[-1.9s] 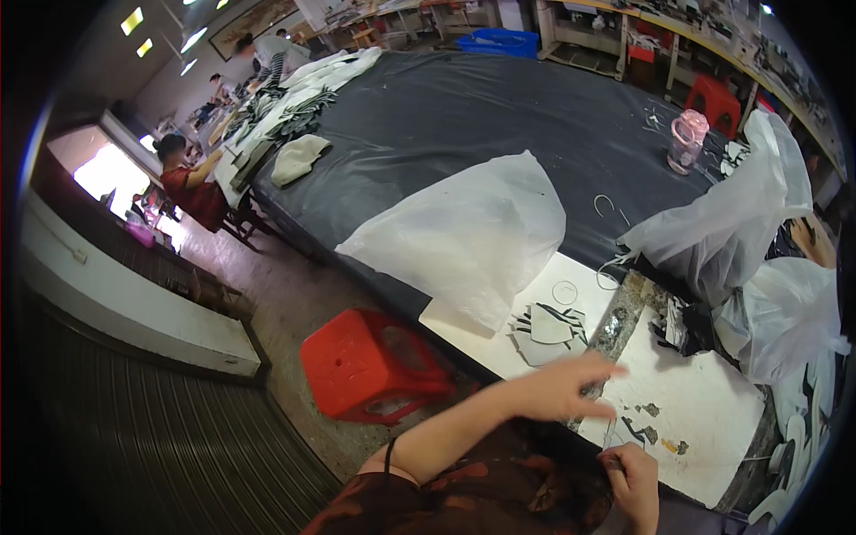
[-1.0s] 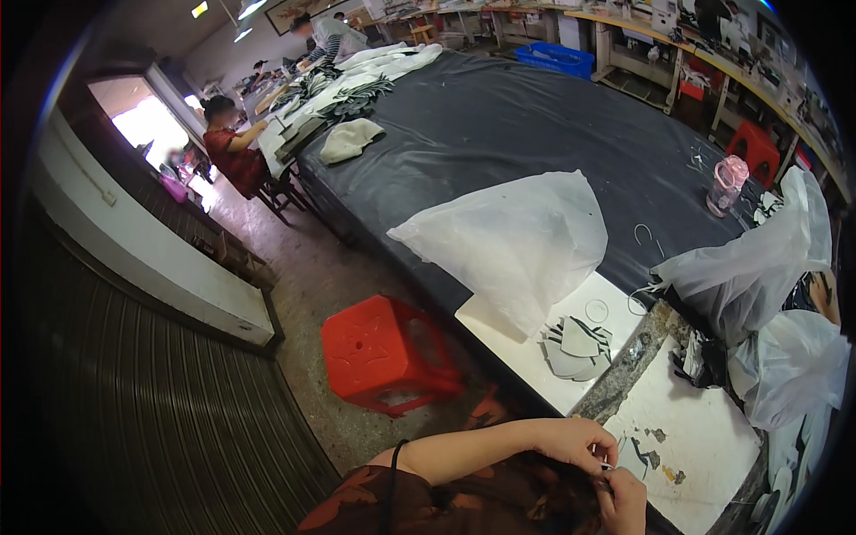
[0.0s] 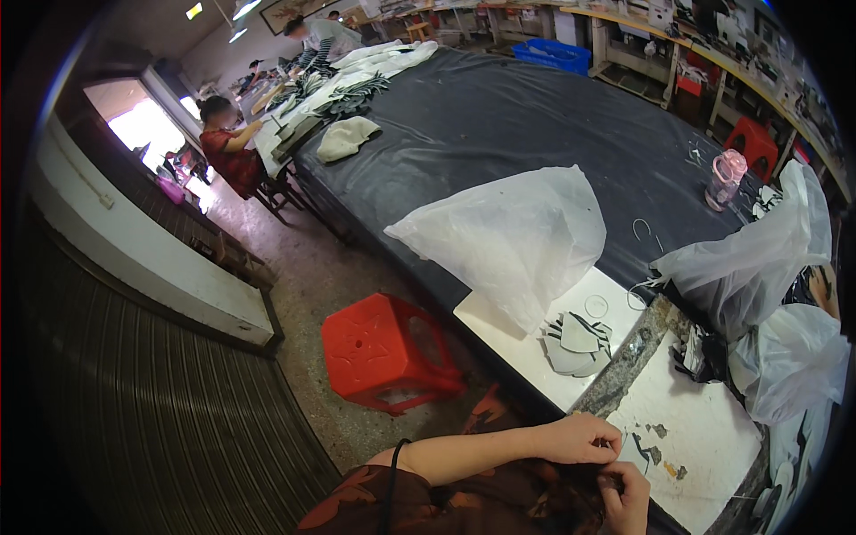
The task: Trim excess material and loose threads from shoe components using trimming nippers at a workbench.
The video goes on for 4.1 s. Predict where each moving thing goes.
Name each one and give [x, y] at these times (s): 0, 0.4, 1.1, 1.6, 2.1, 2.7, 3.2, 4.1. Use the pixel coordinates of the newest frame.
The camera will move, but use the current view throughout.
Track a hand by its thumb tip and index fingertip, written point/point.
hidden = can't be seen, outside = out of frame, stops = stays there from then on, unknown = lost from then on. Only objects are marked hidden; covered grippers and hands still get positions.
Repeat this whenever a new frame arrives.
black metal trimming nippers: hidden [633, 464] [629, 499] [663, 495] [635, 459] [632, 453] [631, 450] [641, 456]
left hand: [610, 459]/[607, 458] [609, 460]/[606, 455] [598, 474]/[599, 469] [592, 470]/[615, 460] stops
right hand: [603, 477]/[604, 470] [615, 463]/[621, 450] [611, 487]/[615, 489] [646, 480]/[646, 480] [630, 452]/[634, 451] [628, 449]/[634, 449] [627, 448]/[634, 448] [637, 454]/[643, 452]

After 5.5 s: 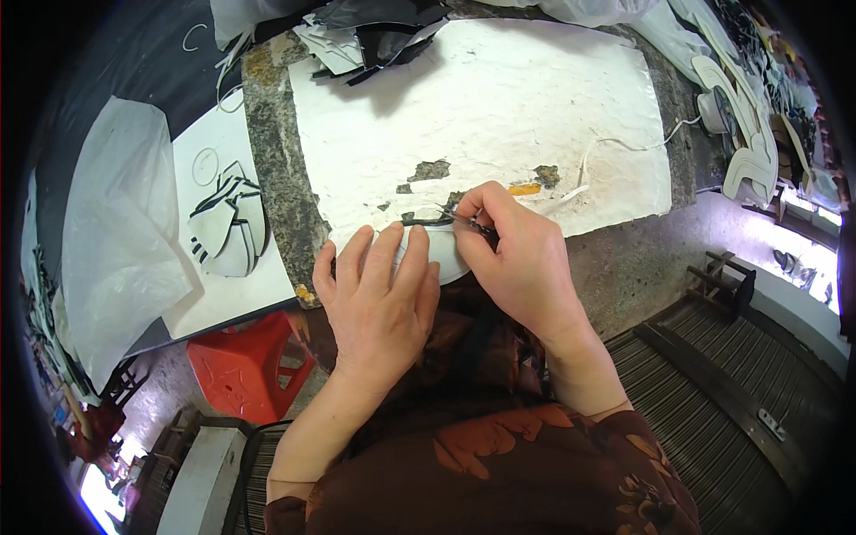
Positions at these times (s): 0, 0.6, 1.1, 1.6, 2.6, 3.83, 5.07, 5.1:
black metal trimming nippers: [473, 226] [486, 217] [486, 209] [498, 218] [502, 232] [468, 246] stops
pale gray shoe piece with black edge: [440, 251] [440, 251] [440, 251] [438, 252] [443, 295] stops
thin white tape strip: [590, 147] [594, 142] [597, 138] [595, 129] [618, 160] [608, 165] stops
left hand: [424, 269]/[418, 232] [424, 280]/[445, 234] [420, 272]/[413, 218] [426, 270]/[400, 226] [439, 283]/[434, 273] [441, 277]/[448, 247] [441, 268]/[448, 245] [440, 269]/[447, 246]
right hand: [468, 228]/[471, 214] [476, 217]/[481, 206] [477, 209]/[486, 202] [479, 237]/[481, 216] [476, 252]/[482, 235] [469, 266]/[459, 236] [468, 260]/[455, 233] [468, 259]/[456, 233]

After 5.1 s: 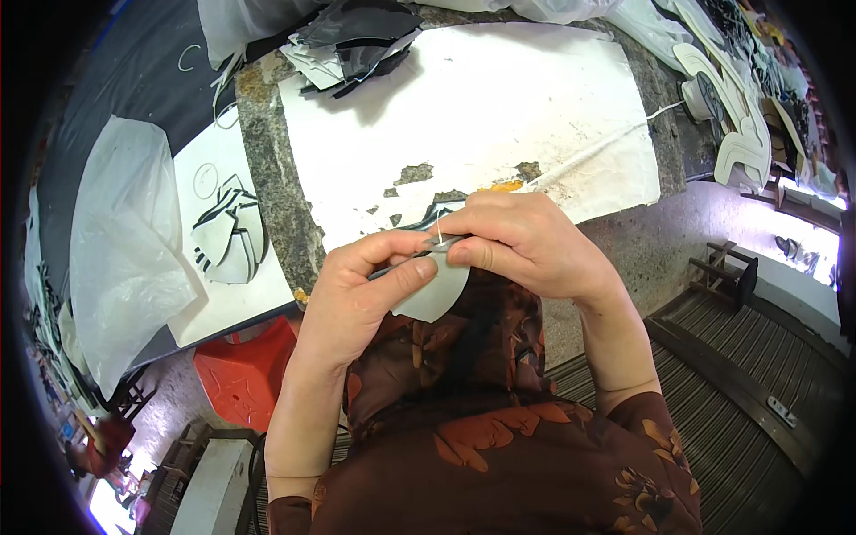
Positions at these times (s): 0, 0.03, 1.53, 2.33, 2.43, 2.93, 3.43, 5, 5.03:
black metal trimming nippers: [448, 243] [447, 242] [400, 333] [421, 244] [420, 240] [411, 239] [435, 234] [477, 237] [477, 237]
pale gray shoe piece with black edge: [429, 289] [430, 289] [230, 266] stops
thin white tape strip: [583, 155] [583, 156] [550, 202] [551, 134] [554, 134] [555, 133] [547, 136] [560, 145] [561, 145]
left hand: [428, 266]/[435, 244] [427, 266]/[434, 245] [376, 301]/[376, 284] [401, 303]/[406, 269] [402, 302]/[405, 268] [398, 296]/[398, 266] [407, 291]/[396, 264] [402, 276]/[413, 246] [401, 277]/[414, 246]
right hand: [453, 256]/[440, 231] [453, 255]/[441, 231] [415, 340]/[396, 324] [406, 251]/[414, 242] [409, 244]/[417, 236] [409, 244]/[414, 238] [426, 234]/[432, 227] [464, 234]/[470, 232] [465, 233]/[470, 231]

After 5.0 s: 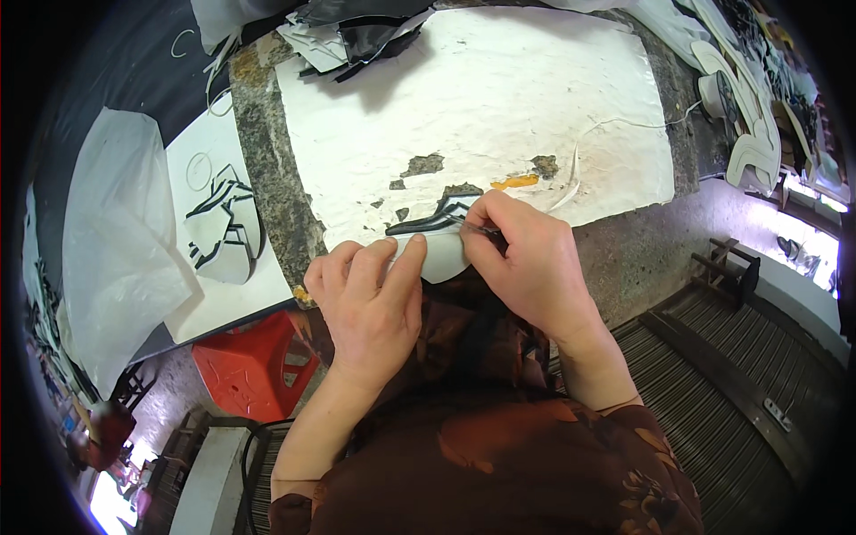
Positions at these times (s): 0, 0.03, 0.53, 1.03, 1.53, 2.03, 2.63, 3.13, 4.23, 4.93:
black metal trimming nippers: [488, 233] [489, 233] [496, 222] [489, 216] [494, 235] [486, 229] [497, 261] [504, 270] [424, 288] [435, 273]
pale gray shoe piece with black edge: [439, 255] [439, 255] [439, 255] [439, 255] [441, 256] [437, 255] [429, 295] [435, 314] [385, 313] [399, 304]
thin white tape strip: [579, 139] [580, 139] [582, 136] [585, 131] [591, 128] [604, 131] [619, 165] [624, 168] [583, 189] [581, 177]
left hand: [407, 272]/[420, 241] [407, 273]/[421, 241] [406, 273]/[443, 238] [401, 272]/[433, 232] [401, 271]/[428, 236] [411, 267]/[406, 227] [417, 294]/[405, 290] [385, 317]/[397, 306] [375, 300]/[379, 293] [385, 290]/[392, 271]
right hand: [474, 229]/[481, 227] [475, 229]/[482, 227] [486, 221]/[494, 219] [484, 217]/[493, 211] [470, 246]/[474, 218] [467, 242]/[471, 227] [466, 284]/[460, 272] [469, 300]/[468, 294] [466, 288]/[439, 273] [444, 291]/[449, 258]

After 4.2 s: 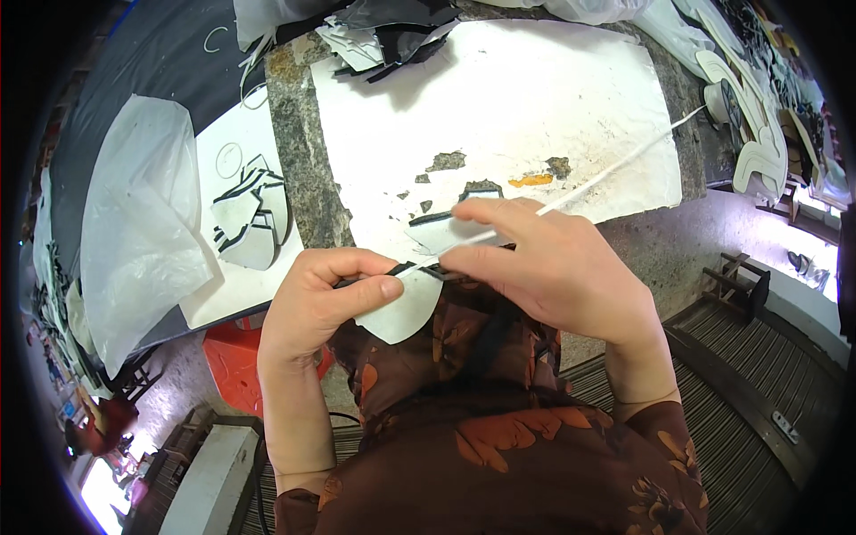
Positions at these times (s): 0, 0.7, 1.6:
pale gray shoe piece with black edge: [403, 306] [417, 296] [432, 301]
thin white tape strip: [593, 183] [591, 172] [593, 166]
left hand: [396, 285]/[400, 280] [406, 276]/[414, 259] [426, 280]/[434, 259]
right hand: [484, 275]/[459, 259] [463, 277]/[469, 247] [459, 278]/[457, 246]

